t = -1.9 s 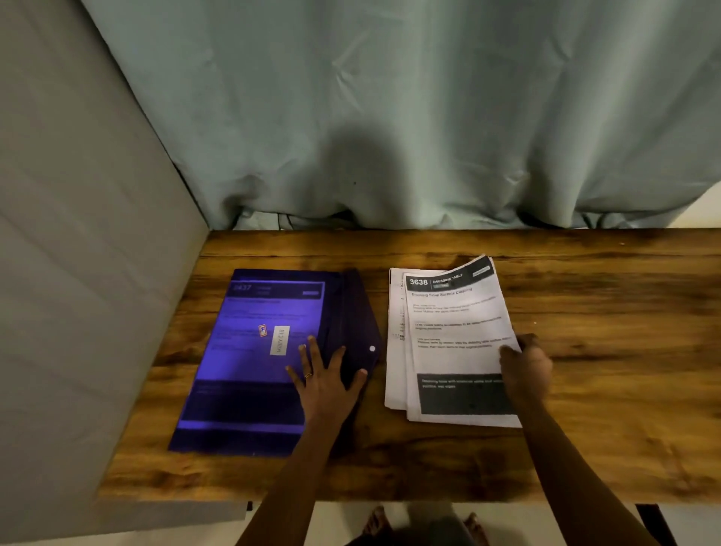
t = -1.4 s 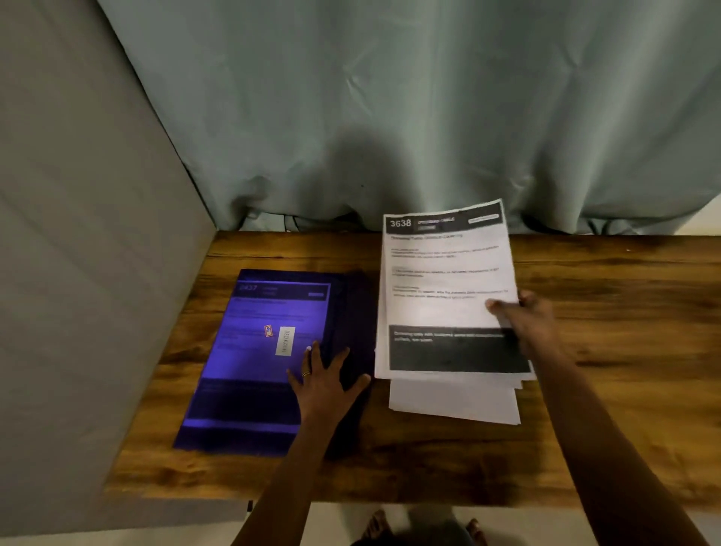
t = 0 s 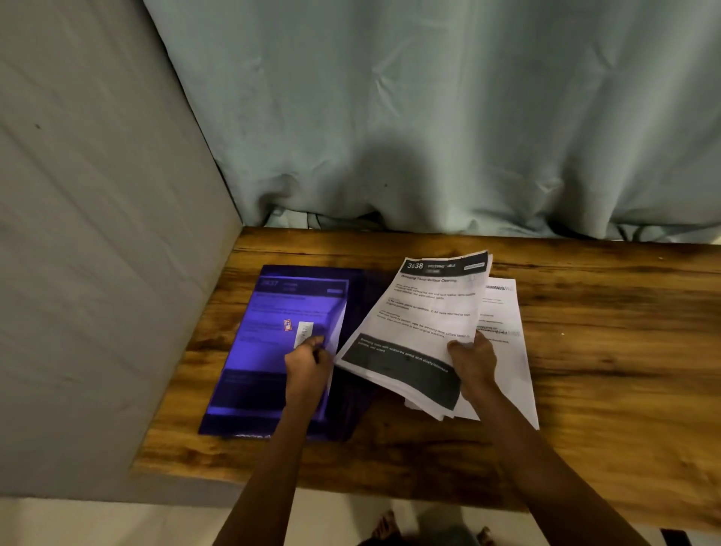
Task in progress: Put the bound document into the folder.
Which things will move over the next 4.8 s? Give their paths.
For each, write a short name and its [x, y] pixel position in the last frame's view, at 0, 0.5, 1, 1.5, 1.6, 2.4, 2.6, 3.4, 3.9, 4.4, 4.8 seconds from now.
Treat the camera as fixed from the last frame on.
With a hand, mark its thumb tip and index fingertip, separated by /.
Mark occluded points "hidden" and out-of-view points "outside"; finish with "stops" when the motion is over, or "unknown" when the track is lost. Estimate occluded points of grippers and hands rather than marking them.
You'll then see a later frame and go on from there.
stapled document headed 3638: [422, 329] [429, 330] [409, 329] [364, 348] [362, 347] [281, 342] [283, 344] [295, 337] stops
stapled text document with thin grey header: [505, 349] [505, 349] [505, 349] [505, 349] [505, 349] [505, 349] [505, 349] [505, 349] [495, 324] [455, 297] [442, 309]
left hand: [319, 347]/[323, 350] [320, 346]/[324, 355] [326, 345]/[328, 344] [332, 342]/[330, 340] [331, 342]/[329, 341] [338, 351]/[329, 330] [336, 353]/[329, 333] [382, 367]/[354, 353] [391, 369]/[350, 345] [377, 370]/[349, 346] [346, 364]/[331, 347]
right hand: [447, 337]/[457, 328] [450, 336]/[456, 334] [436, 346]/[441, 332] [395, 360]/[397, 347] [397, 364]/[400, 349] [345, 342]/[335, 347] [345, 347]/[343, 356] [487, 361]/[530, 359] [537, 338]/[543, 336] [487, 316]/[491, 307] [476, 330]/[479, 319]

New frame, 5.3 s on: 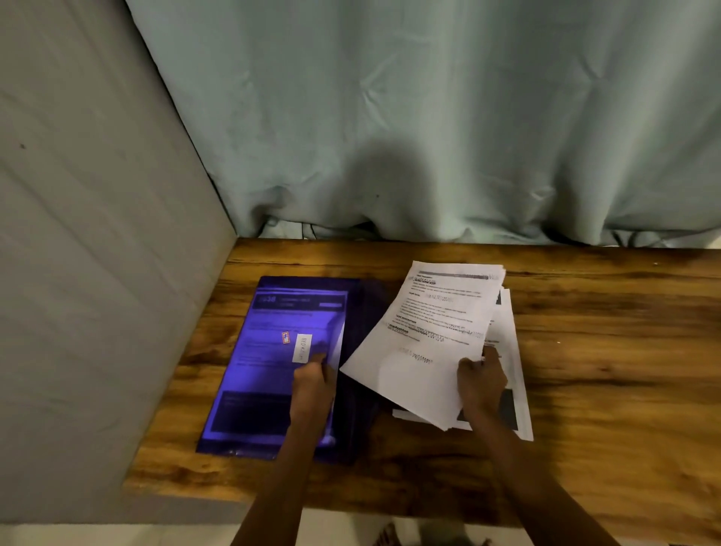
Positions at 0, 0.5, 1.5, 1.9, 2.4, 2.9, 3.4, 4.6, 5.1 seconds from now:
stapled text document with thin grey header: [431, 340] [421, 337] [358, 366] [305, 364] [286, 363] stops
stapled document headed 2641: [507, 360] [507, 360] [507, 360] [507, 360] [507, 360] [507, 360] [456, 344] [424, 326] [427, 331]
left hand: [325, 363]/[324, 365] [325, 362]/[325, 363] [325, 355]/[323, 358] [329, 361]/[327, 353] [338, 362]/[334, 345] [374, 369]/[354, 363] [385, 375]/[355, 350] [343, 370]/[328, 349] [329, 362]/[326, 349]
right hand: [465, 356]/[474, 345] [451, 358]/[461, 347] [393, 380]/[400, 362] [355, 353]/[354, 346] [350, 339]/[347, 356] [469, 361]/[516, 353] [489, 359]/[505, 352] [458, 332]/[467, 324] [454, 338]/[465, 332]

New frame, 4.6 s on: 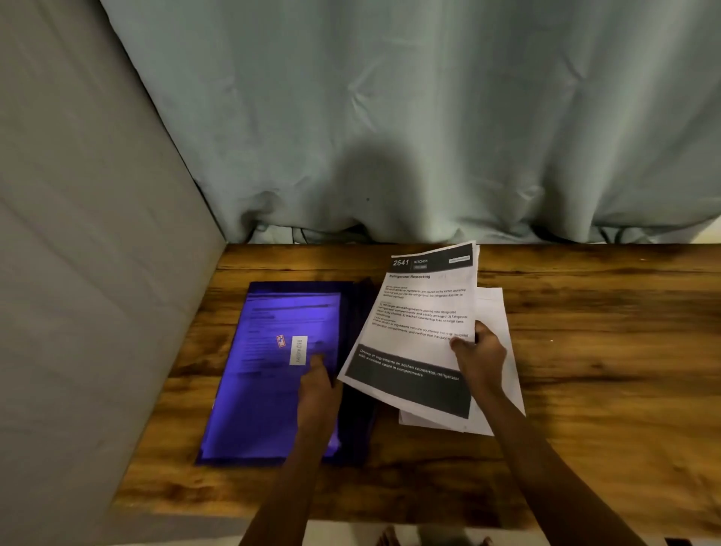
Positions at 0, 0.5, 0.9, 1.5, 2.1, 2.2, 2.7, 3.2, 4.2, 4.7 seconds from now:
stapled document headed 2641: [419, 333] [422, 338] [428, 341] [367, 370] [328, 367] [319, 367] [280, 365] [272, 363] [289, 366] [289, 366]
stapled document with QR code and photo: [499, 338] [499, 338] [499, 338] [499, 338] [499, 338] [499, 338] [499, 338] [499, 338] [460, 356] [484, 292]
left hand: [338, 377]/[322, 356] [324, 369]/[320, 356] [321, 370]/[315, 360] [331, 366]/[321, 348] [330, 367]/[322, 349] [330, 368]/[323, 347] [328, 369]/[321, 347] [331, 369]/[323, 349] [381, 384]/[342, 359] [377, 379]/[341, 362]
right hand: [452, 334]/[461, 326] [449, 341]/[459, 334] [454, 346]/[467, 339] [392, 366]/[400, 355] [371, 360]/[376, 349] [363, 352]/[370, 344] [344, 356]/[339, 348] [342, 352]/[341, 338] [470, 363]/[507, 360] [511, 310]/[520, 304]

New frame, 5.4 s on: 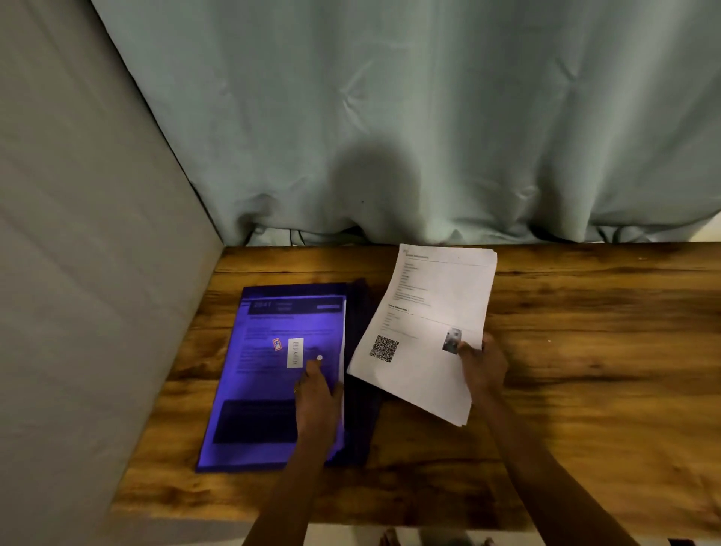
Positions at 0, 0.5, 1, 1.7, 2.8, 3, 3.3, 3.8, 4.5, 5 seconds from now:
stapled document with QR code and photo: [428, 329] [421, 335] [399, 340] [390, 345] [348, 365] [330, 365] [307, 367] [329, 353] [295, 371] [288, 369]
left hand: [339, 385]/[318, 366] [329, 375]/[321, 364] [326, 374]/[318, 356] [328, 374]/[319, 357] [332, 368]/[321, 348] [332, 368]/[321, 348] [333, 369]/[321, 347] [335, 385]/[326, 360] [331, 363]/[323, 345] [335, 363]/[322, 347]
right hand: [461, 341]/[471, 334] [453, 351]/[462, 346] [440, 347]/[446, 344] [426, 354]/[434, 346] [380, 356]/[385, 348] [364, 361]/[369, 352] [359, 358]/[353, 344] [378, 351]/[385, 340] [335, 364]/[344, 354] [340, 359]/[334, 359]

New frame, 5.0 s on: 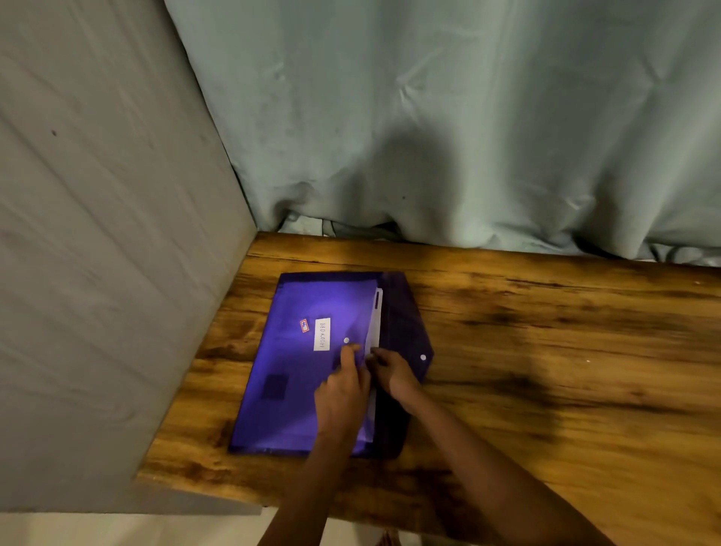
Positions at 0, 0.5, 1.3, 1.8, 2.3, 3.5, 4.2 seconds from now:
purple plastic snap folder: [315, 361] [318, 364] [316, 364] [316, 363] [327, 361] [444, 351] [444, 351]
left hand: [364, 361]/[351, 342] [364, 379]/[354, 363] [339, 385]/[335, 366] [337, 379]/[335, 365] [354, 384]/[349, 369] [613, 384]/[592, 364] [718, 406]/[698, 378]
right hand: [367, 356]/[359, 355] [401, 372]/[427, 351] [352, 372]/[361, 362] [357, 393]/[360, 379] [370, 388]/[378, 355] [668, 392]/[695, 368] outside

